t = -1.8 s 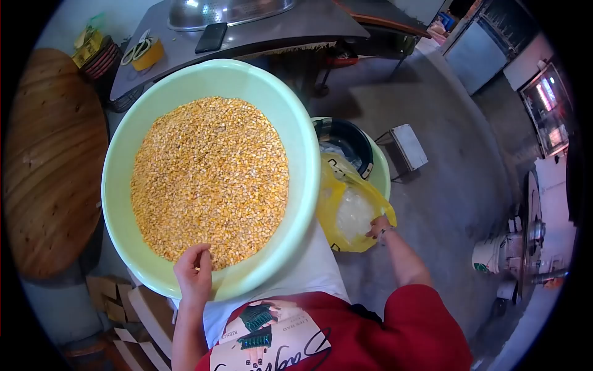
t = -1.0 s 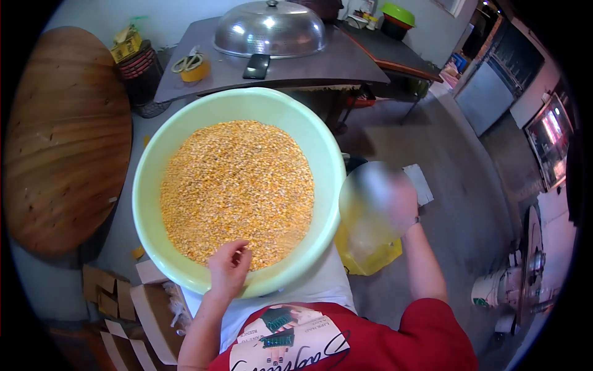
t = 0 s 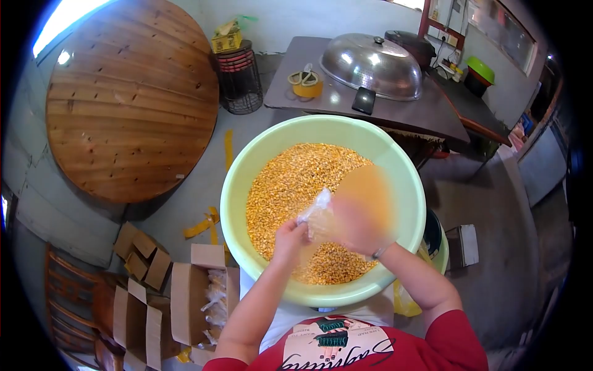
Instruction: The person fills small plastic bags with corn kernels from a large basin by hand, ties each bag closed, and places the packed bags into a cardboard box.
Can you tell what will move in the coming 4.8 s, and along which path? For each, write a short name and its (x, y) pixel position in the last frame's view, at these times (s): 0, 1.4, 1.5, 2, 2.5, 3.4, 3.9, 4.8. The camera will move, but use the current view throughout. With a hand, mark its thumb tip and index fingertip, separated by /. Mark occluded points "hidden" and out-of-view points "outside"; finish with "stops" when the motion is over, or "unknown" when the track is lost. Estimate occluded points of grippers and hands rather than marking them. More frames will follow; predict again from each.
small clear plastic bag: (317, 218) (313, 253) (313, 251) (324, 242) (326, 241) (325, 243) (320, 249) (324, 246)
left hand: (305, 223)/(309, 223) (288, 237)/(288, 235) (290, 234)/(293, 231) (302, 245)/(295, 241) (305, 245)/(293, 250) (302, 245)/(294, 251) (296, 246)/(295, 248) (300, 251)/(298, 249)
right hand: (333, 235)/(332, 210) (335, 272)/(335, 267) (340, 269)/(340, 264) (335, 261)/(315, 252) (322, 201)/(320, 191) (335, 184)/(335, 192) (320, 253)/(329, 259) (317, 253)/(306, 247)

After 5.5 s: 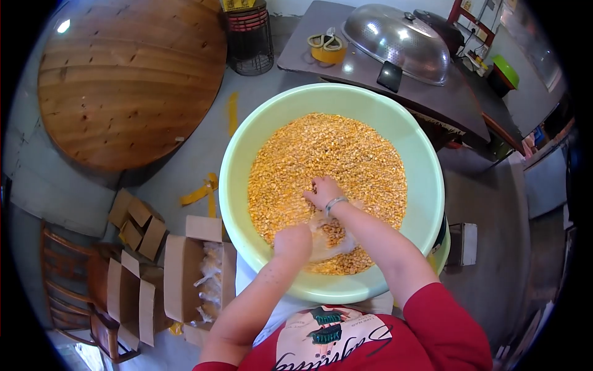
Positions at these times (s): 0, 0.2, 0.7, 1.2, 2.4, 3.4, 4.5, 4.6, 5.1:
right hand: (308, 192)/(315, 186) (306, 194)/(316, 190) (338, 165)/(338, 176) (314, 228)/(315, 234) (290, 199)/(299, 192) (310, 237)/(317, 243) (294, 197)/(294, 181) (290, 201)/(293, 185) (299, 184)/(300, 193)

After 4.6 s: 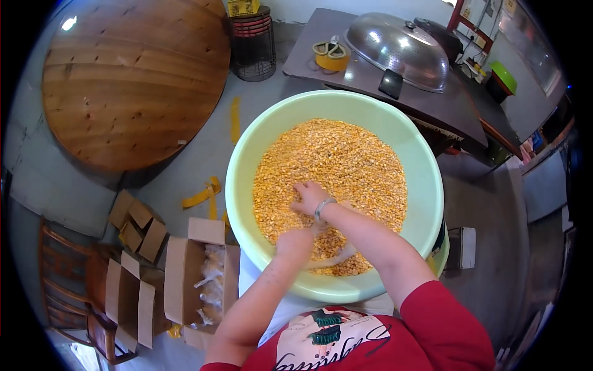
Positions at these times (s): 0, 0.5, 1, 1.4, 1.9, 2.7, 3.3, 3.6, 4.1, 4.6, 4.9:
right hand: (294, 203)/(298, 188) (303, 187)/(304, 196) (315, 192)/(323, 206) (342, 221)/(345, 230) (330, 230)/(328, 234) (310, 202)/(321, 193) (330, 175)/(329, 185) (328, 200)/(334, 209) (315, 242)/(314, 243) (334, 219)/(327, 218) (306, 202)/(311, 193)

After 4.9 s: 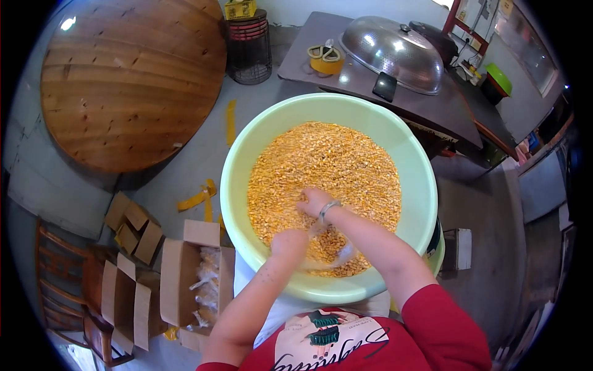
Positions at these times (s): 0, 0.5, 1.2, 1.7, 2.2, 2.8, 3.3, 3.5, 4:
right hand: (300, 203)/(305, 196) (303, 194)/(306, 198) (310, 238)/(321, 246) (332, 237)/(329, 239) (336, 197)/(329, 196) (291, 208)/(300, 204) (320, 184)/(320, 195) (319, 191)/(325, 203) (314, 239)/(315, 242)

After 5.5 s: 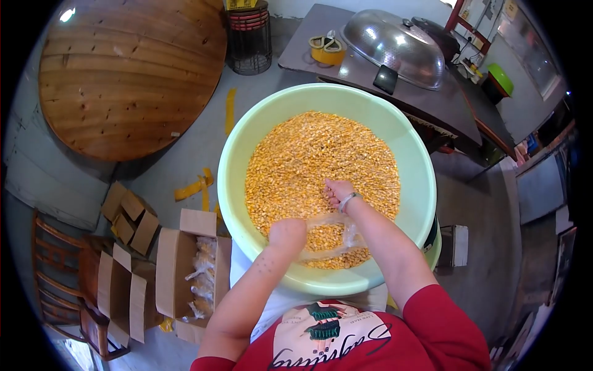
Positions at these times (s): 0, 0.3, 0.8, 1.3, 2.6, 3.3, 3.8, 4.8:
small clear plastic bag: (328, 237) (329, 237) (329, 236) (335, 237) (329, 242) (334, 248) (342, 242) (347, 241)
left hand: (298, 231)/(297, 234) (299, 228)/(297, 231) (297, 230)/(297, 231) (304, 242)/(298, 229) (306, 227)/(306, 220) (342, 222)/(342, 211) (330, 243)/(331, 233) (346, 226)/(344, 225)
right hand: (326, 179)/(327, 188) (318, 192)/(325, 203) (322, 222)/(322, 228) (363, 234)/(365, 213) (333, 240)/(327, 201) (328, 249)/(319, 232) (338, 222)/(332, 231) (343, 214)/(335, 218)

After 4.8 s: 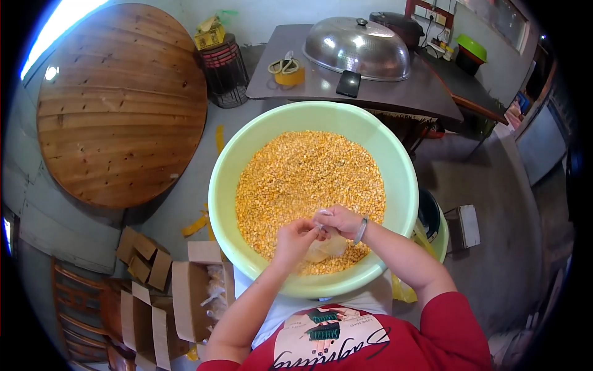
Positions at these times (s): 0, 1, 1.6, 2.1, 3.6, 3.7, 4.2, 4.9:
small clear plastic bag: (325, 244) (321, 242) (315, 242) (314, 242) (326, 243) (323, 244) (191, 222) (203, 326)
left hand: (320, 230)/(318, 230) (316, 231)/(323, 219) (296, 223)/(296, 221) (290, 213)/(290, 212) (313, 249)/(314, 247) (315, 242)/(314, 240) (174, 203)/(185, 204) (193, 322)/(197, 323)
right hand: (317, 220)/(312, 225) (321, 229)/(319, 228) (320, 233)/(318, 230) (328, 224)/(325, 226) (329, 213)/(328, 216) (329, 217)/(327, 219) (355, 227)/(352, 229) (348, 235)/(345, 236)

